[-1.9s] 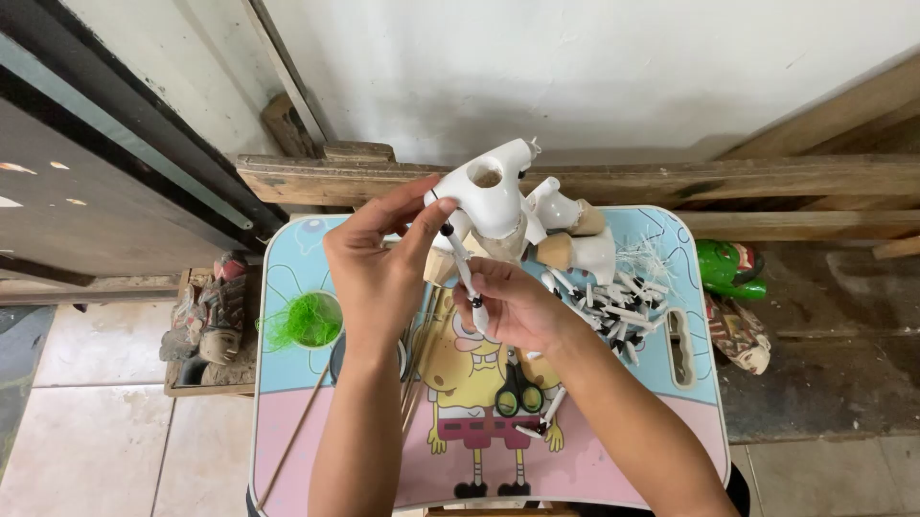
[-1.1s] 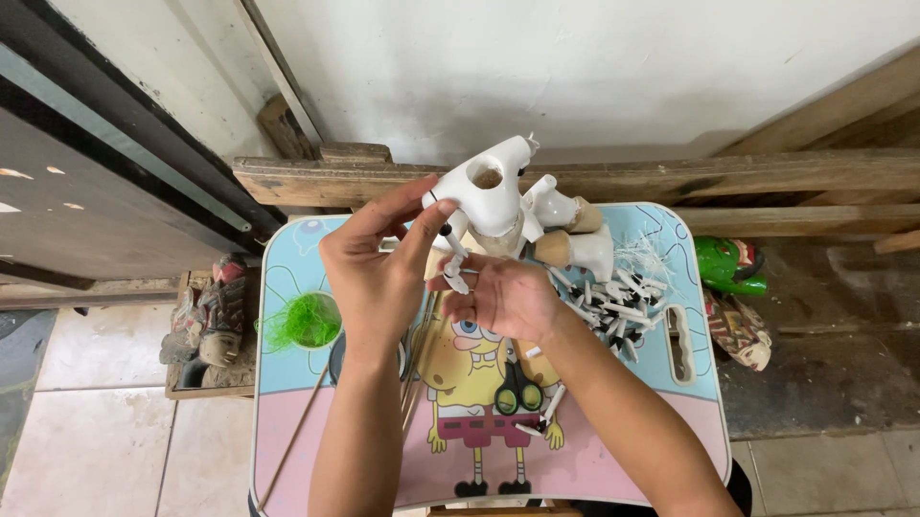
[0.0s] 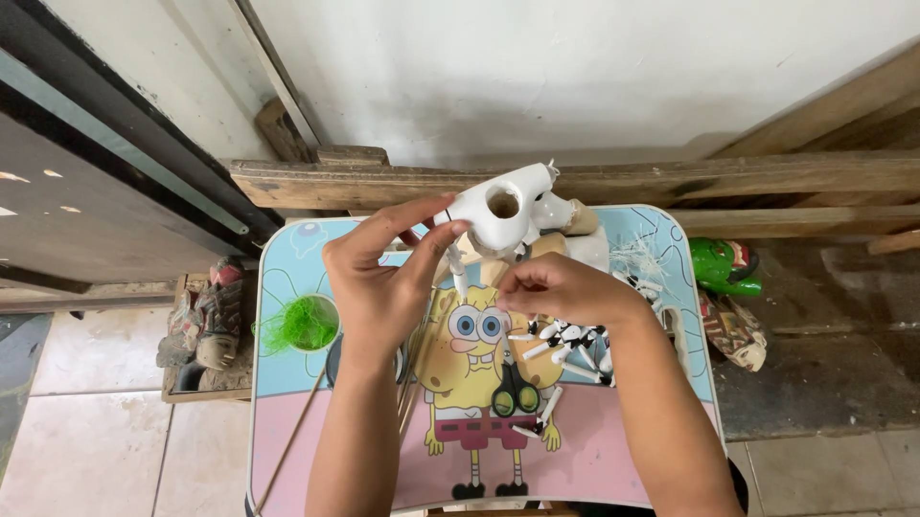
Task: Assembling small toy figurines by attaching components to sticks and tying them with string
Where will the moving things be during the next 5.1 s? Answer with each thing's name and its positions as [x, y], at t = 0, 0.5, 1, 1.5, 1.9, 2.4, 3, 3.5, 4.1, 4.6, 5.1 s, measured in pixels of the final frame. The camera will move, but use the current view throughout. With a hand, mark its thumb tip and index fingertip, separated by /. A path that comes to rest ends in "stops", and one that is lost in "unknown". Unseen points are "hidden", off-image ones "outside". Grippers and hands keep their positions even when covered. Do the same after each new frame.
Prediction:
white figurine torso with wooden base: [499, 215] [501, 220] [494, 218] [498, 222] [502, 224] [499, 250] [507, 296] [511, 320] [479, 355] [479, 346] [481, 344]
white jointed figurine arm with black bands: [457, 269] [457, 272] [452, 276] [454, 280] [455, 280] [453, 302] [466, 317] [460, 327] [448, 302] [450, 299] [483, 274]
left hand: [463, 222]/[447, 200] [465, 224]/[450, 201] [461, 220]/[446, 196] [467, 219]/[449, 196] [469, 220]/[455, 196] [471, 239]/[470, 217] [482, 274]/[489, 253] [476, 282]/[483, 260] [460, 273]/[465, 252] [463, 279]/[462, 253] [476, 279]/[492, 267]
right hand: [503, 307]/[503, 317] [521, 301]/[517, 310] [434, 321]/[425, 316] [417, 330]/[434, 340] [425, 339]/[432, 347] [568, 307]/[552, 306] [546, 332]/[541, 324] [542, 332]/[533, 326] [485, 360]/[484, 355] [486, 342]/[483, 342] [530, 253]/[524, 245]

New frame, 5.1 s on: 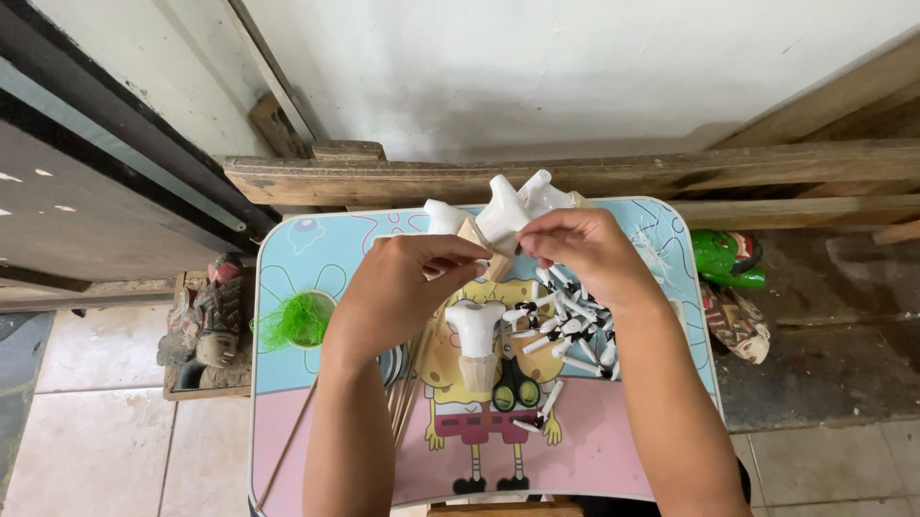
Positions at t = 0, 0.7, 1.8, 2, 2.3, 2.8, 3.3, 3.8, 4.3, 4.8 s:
white jointed figurine arm with black bands: [479, 267] [475, 238] hidden hidden hidden [487, 247] [484, 235] [498, 245] stops
left hand: [471, 272]/[487, 261] [471, 251]/[483, 224] [493, 248]/[493, 239] [492, 253]/[495, 242] [492, 255]/[497, 247] [484, 256]/[491, 197] [474, 249]/[502, 222] [501, 253]/[513, 222] stops
right hand: [527, 246]/[521, 238] [527, 226]/[528, 210] [529, 219]/[536, 202] [536, 227]/[537, 194] [510, 246]/[506, 244] [515, 241]/[513, 243] [522, 236]/[523, 234] [519, 239]/[520, 239] stops

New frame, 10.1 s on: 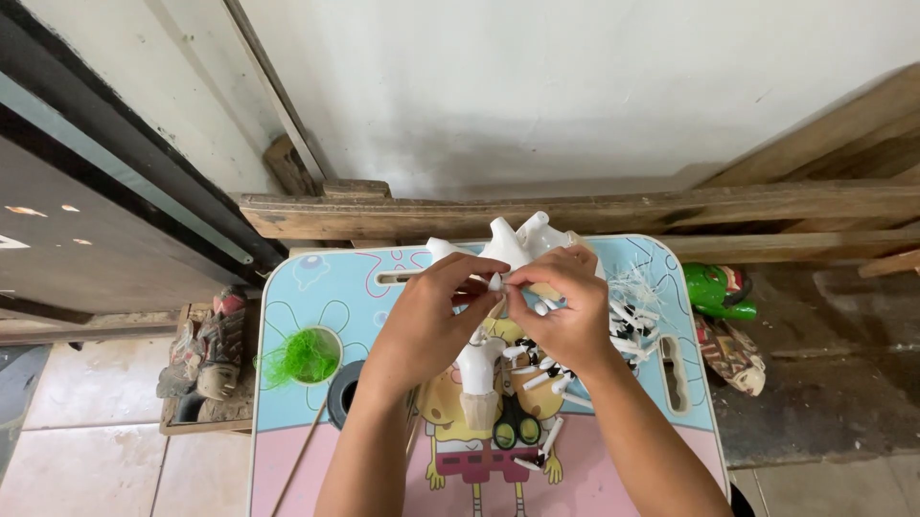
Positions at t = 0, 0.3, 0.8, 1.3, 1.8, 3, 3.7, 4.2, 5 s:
short white string: hidden hidden hidden hidden hidden [504, 276] [503, 277] [481, 274] [497, 273]
left hand: [495, 297]/[506, 269] [493, 295]/[506, 268] [486, 291]/[495, 262] [495, 295]/[504, 267] [496, 298]/[505, 270] [494, 288]/[498, 260] [491, 294]/[483, 243] [494, 293]/[474, 269] [487, 286]/[477, 270]

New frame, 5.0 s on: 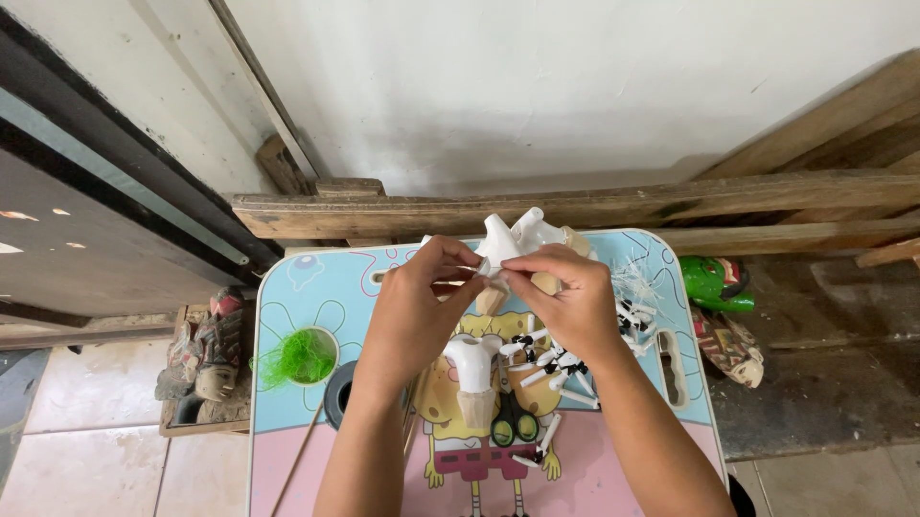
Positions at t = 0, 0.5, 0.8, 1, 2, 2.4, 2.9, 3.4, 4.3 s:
white figurine torso with wooden base: [473, 373] [473, 373] [473, 373] [473, 373] [473, 373] [473, 373] [472, 378] [474, 374] [573, 322]
white jointed figurine arm with black bands: [486, 269] [492, 270] [489, 273] [489, 273] [463, 267] [470, 271] [471, 282] [447, 316] [469, 331]
left hand: [482, 284]/[472, 268] [490, 287]/[491, 271] [484, 287]/[492, 261] [485, 292]/[494, 260] [459, 279]/[465, 245] [470, 281]/[477, 245] [470, 296]/[476, 264] [451, 322]/[449, 295] [475, 334]/[477, 312]
right hand: [508, 274]/[506, 267] [502, 282]/[497, 269] [509, 279]/[509, 265] [506, 280]/[509, 265] [517, 361]/[503, 340] [520, 353]/[511, 338] [488, 357]/[501, 334] [467, 400]/[489, 354] [586, 341]/[606, 318]

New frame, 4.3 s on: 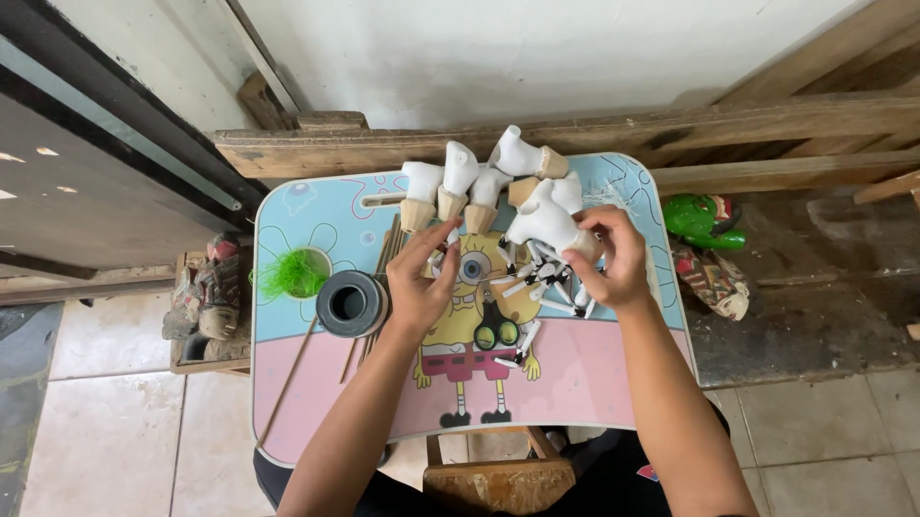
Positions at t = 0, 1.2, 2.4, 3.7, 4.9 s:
white figurine torso with wooden base: [551, 227] [533, 221] [514, 208] stops
white jointed figurine arm with black bands: [450, 238] [457, 234] [460, 235] [464, 247] [462, 258]
left hand: [457, 243]/[457, 218] [462, 241]/[458, 216] [465, 241]/[462, 216] [469, 248]/[471, 228] [469, 257]/[473, 243]
right hand: [565, 250]/[585, 228] [529, 251]/[562, 241] [500, 230]/[535, 224] [509, 279]/[506, 276] [492, 283]/[483, 274]

